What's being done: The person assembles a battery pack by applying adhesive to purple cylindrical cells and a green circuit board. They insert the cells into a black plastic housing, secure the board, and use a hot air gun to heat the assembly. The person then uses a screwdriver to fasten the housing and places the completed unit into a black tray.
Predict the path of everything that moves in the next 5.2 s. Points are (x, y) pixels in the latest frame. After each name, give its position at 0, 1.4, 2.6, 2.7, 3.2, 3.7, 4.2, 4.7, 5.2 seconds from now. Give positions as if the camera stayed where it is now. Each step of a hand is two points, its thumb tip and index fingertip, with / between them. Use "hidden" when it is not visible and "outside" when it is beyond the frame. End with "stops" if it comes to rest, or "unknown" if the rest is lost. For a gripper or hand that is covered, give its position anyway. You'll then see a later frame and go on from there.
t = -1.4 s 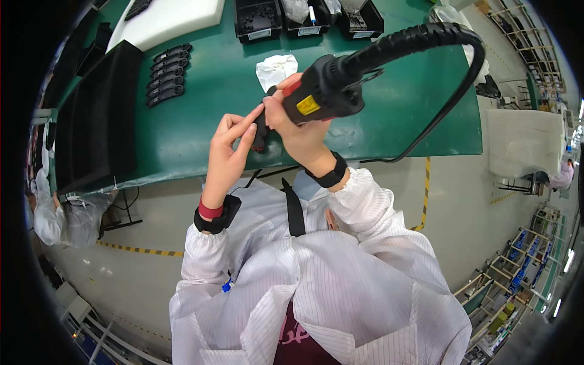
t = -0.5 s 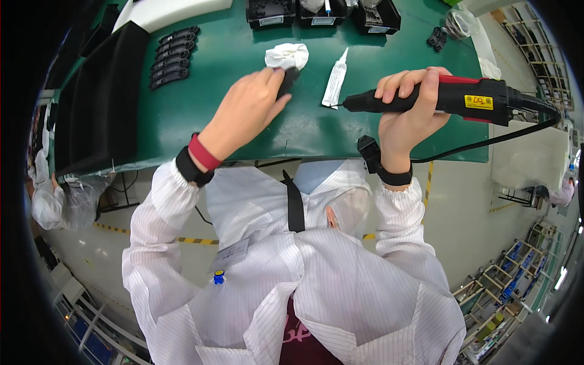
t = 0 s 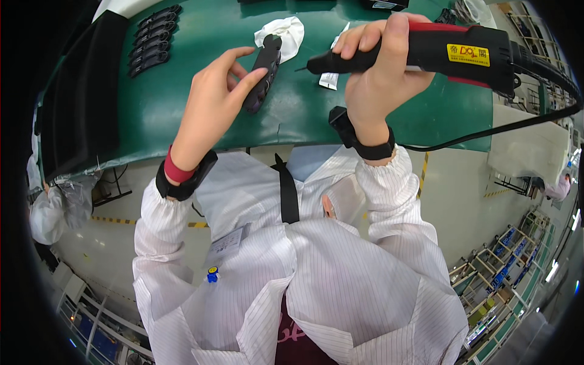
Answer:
black and red electric screwdriver: (420, 53) (433, 46) (365, 39) (365, 39) (355, 39) (341, 39) (343, 40) (338, 38) (347, 42)
left hand: (264, 71)/(252, 53) (262, 73)/(259, 57) (255, 74)/(256, 67) stops
right hand: (399, 18)/(393, 15) (449, 20)/(439, 22) (293, 23)/(322, 8) (293, 23)/(321, 8) (284, 27)/(300, 28) (273, 31)/(287, 42) (266, 34)/(304, 17) (270, 31)/(292, 31) (278, 30)/(301, 29)

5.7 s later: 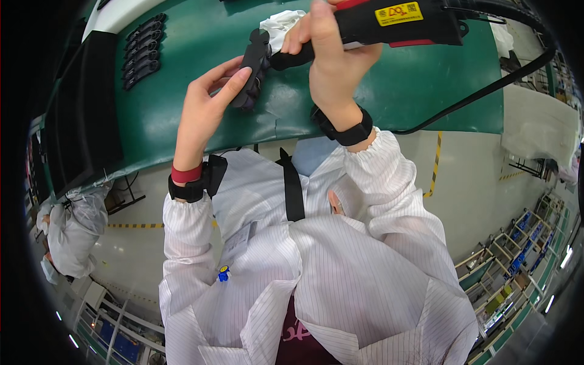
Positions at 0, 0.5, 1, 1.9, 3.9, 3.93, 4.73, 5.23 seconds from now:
black and red electric screwdriver: (370, 27) (349, 16) (356, 20) (445, 60) stops
black battery pack with purple cells: (253, 70) (252, 74) (254, 73) (251, 74) (234, 96) (233, 97) (235, 111) (234, 111)
left hand: (246, 71)/(242, 60) (247, 77)/(245, 68) (247, 76)/(247, 64) (242, 76)/(240, 55) (230, 118)/(200, 89) (226, 109)/(193, 80) (249, 117)/(240, 99) (251, 117)/(242, 99)
right hand: (303, 17)/(324, 2) (272, 15)/(297, 0) (276, 14)/outside (459, 61)/(443, 54) (249, 102)/(251, 80) (249, 106)/(249, 82) (239, 123)/(236, 95) (236, 120)/(236, 96)

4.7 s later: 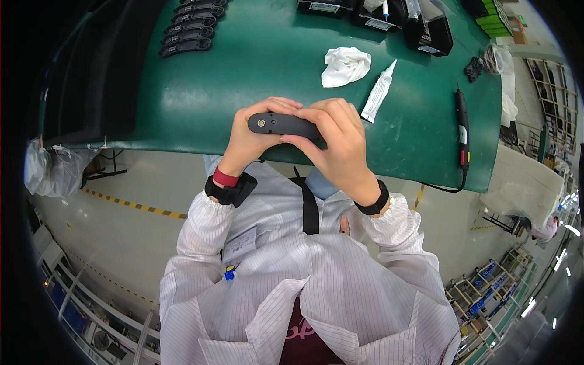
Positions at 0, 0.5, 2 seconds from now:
black battery pack with purple cells: (287, 127) (286, 126) (290, 103)
left hand: (292, 135)/(291, 115) (295, 135)/(293, 116) (272, 96)/(258, 75)
right hand: (290, 140)/(302, 115) (289, 137)/(303, 116) (320, 86)/(324, 82)

